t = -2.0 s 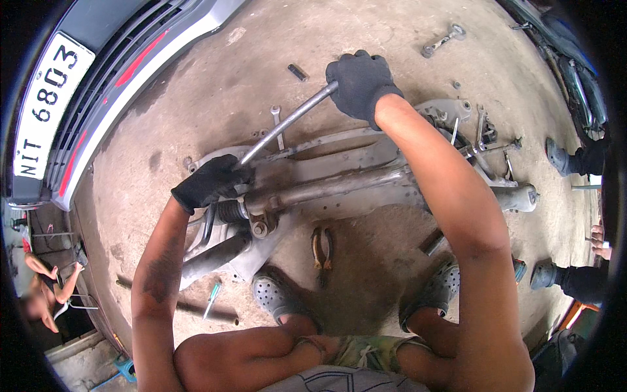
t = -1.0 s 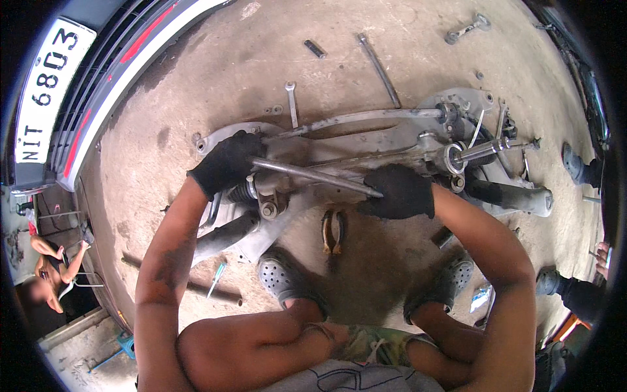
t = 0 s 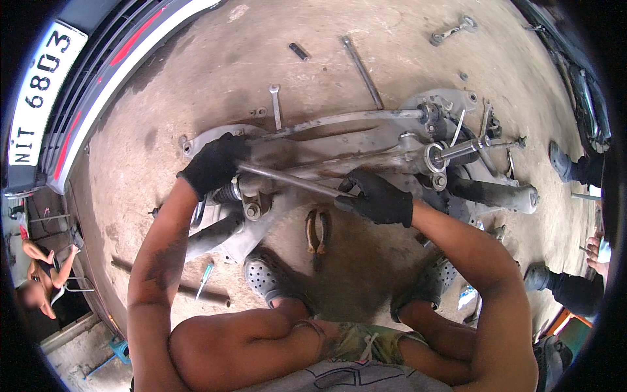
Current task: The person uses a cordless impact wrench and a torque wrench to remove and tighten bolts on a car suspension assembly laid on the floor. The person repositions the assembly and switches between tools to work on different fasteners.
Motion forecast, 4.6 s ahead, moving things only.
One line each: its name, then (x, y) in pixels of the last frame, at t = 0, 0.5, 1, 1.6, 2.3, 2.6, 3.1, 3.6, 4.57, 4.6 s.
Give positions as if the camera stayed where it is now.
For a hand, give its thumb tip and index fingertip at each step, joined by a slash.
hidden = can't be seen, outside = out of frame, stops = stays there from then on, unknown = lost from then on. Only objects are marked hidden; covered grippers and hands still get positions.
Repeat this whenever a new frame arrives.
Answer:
long steel breaker bar: (299, 182) (314, 162) (454, 73) (456, 83) (455, 82) (449, 73) (452, 80) (454, 88) (456, 97) (456, 98)
left hand: (237, 164)/(246, 151) (231, 158)/(230, 150) (417, 85)/(393, 79) (431, 97)/(410, 93) (441, 88)/(423, 83) (432, 91)/(414, 89) (429, 95)/(414, 85) (421, 94)/(403, 88) stops
right hand: (337, 202)/(344, 190) (376, 192)/(380, 177) (492, 88)/(502, 89) (486, 86)/(490, 82) (485, 86)/(485, 84) (479, 64)/(477, 55) (479, 75)/(486, 74) (484, 85)/(491, 89) (494, 105)/(495, 106) (494, 106)/(495, 107)

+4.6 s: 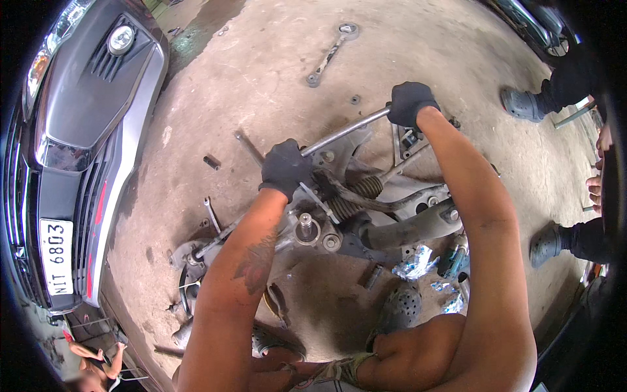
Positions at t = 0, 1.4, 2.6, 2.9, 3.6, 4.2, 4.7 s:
long steel breaker bar: (346, 131) (342, 124) (347, 139) (329, 127) (340, 141) (340, 133) (346, 123)
left hand: (307, 156)/(296, 154) (315, 151)/(295, 155) (322, 168)/(310, 172) (313, 167)/(301, 172) (334, 178)/(328, 172) (321, 177)/(315, 176) (328, 161)/(317, 169)
right hand: (395, 109)/(401, 107) (386, 105)/(394, 97) (390, 121)/(397, 112) (365, 91)/(362, 79) (373, 110)/(370, 101) (371, 103)/(378, 88) (371, 99)/(376, 86)

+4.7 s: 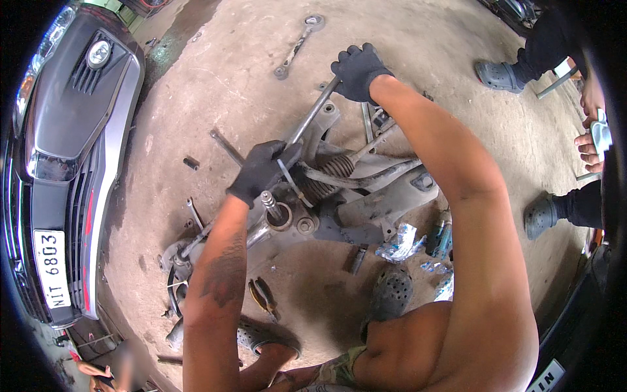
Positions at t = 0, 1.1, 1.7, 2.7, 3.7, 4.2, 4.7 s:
long steel breaker bar: (313, 111) (326, 131) (340, 152) (286, 120) (313, 114) (268, 109) (273, 108)
left hand: (298, 150)/(290, 159) (303, 154)/(298, 164) (283, 142)/(285, 163) (270, 139)/(283, 161) (260, 134)/(273, 156) (257, 140)/(272, 156) (261, 140)/(265, 154)
right hand: (338, 85)/(343, 72) (365, 107)/(369, 102) (393, 146)/(404, 138) (296, 90)/(285, 77) (345, 72)/(349, 65) (265, 69)/(261, 60) (271, 61)/(281, 57)

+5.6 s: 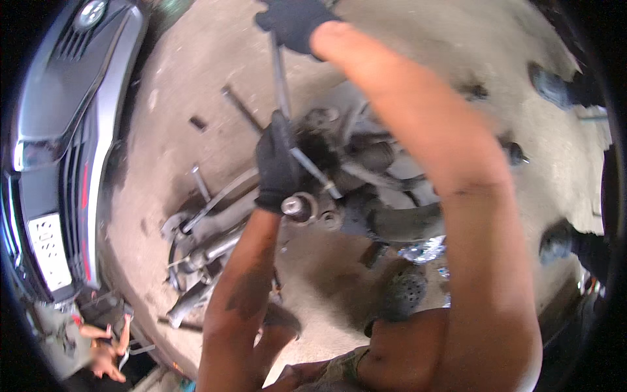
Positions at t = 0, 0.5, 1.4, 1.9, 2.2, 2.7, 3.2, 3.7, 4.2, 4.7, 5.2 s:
long steel breaker bar: (279, 71) (330, 75) (398, 146) (382, 139) (373, 118) (363, 117) (352, 129) (369, 112) (346, 64) (298, 75) (294, 78)
left hand: (275, 122)/(288, 137) (298, 122)/(289, 125) (293, 104)/(296, 121) (297, 108)/(305, 128) (297, 107)/(310, 126) (325, 125)/(325, 129) (324, 131)/(323, 131) (311, 114)/(312, 130) (285, 96)/(294, 118) (289, 115)/(304, 137) (277, 111)/(289, 137)
right hand: (267, 27)/(264, 20) (358, 40)/(359, 28) (441, 172)/(458, 160) (412, 155)/(408, 119) (347, 99)/(337, 61) (328, 68)/(322, 35) (326, 67)/(322, 43) (412, 112)/(392, 102) (367, 53)/(373, 43) (302, 53)/(292, 45) (304, 58)/(294, 51)

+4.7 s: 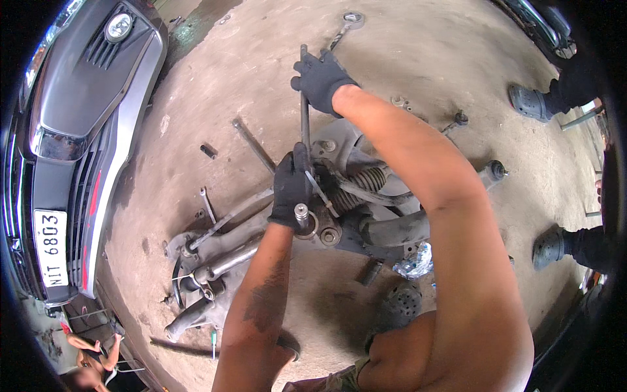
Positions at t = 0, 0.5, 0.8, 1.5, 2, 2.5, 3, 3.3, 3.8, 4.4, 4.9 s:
long steel breaker bar: (305, 110) (301, 112) (308, 113) (316, 120) (341, 105) (374, 147) (387, 165) (358, 118) (306, 110) (345, 112) (359, 117)
left hand: (296, 144)/(308, 164) (286, 140)/(295, 164) (307, 142)/(308, 163) (317, 170)/(318, 157) (307, 150)/(309, 160) (311, 153)/(309, 158) (310, 154)/(308, 164) (295, 147)/(300, 172) (317, 169)/(306, 153) (318, 160)/(315, 153) (316, 153)/(317, 159)
right hand: (308, 90)/(300, 83) (310, 95)/(301, 88) (318, 98)/(309, 92) (315, 111)/(316, 97) (341, 126)/(351, 91) (371, 158)/(399, 142) (377, 181)/(412, 170) (365, 120)/(373, 104) (312, 95)/(305, 89) (346, 102)/(361, 96) (369, 106)/(375, 100)

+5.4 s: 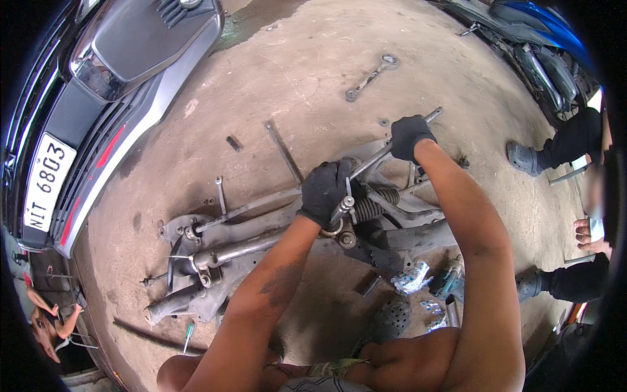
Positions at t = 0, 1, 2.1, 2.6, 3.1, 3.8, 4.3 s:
long steel breaker bar: (388, 148) (394, 147) (386, 148) (389, 149) (392, 155) (395, 159) (394, 161)
left hand: (347, 167)/(342, 171) (367, 172)/(358, 180) (358, 162)/(350, 177) (360, 164)/(353, 174) (362, 167)/(356, 172) stops
right hand: (398, 142)/(401, 139) (372, 212)/(381, 163) (399, 138)/(415, 131) (414, 135)/(420, 131) (420, 141)/(426, 137) (426, 149)/(432, 146) (426, 151)/(432, 146)

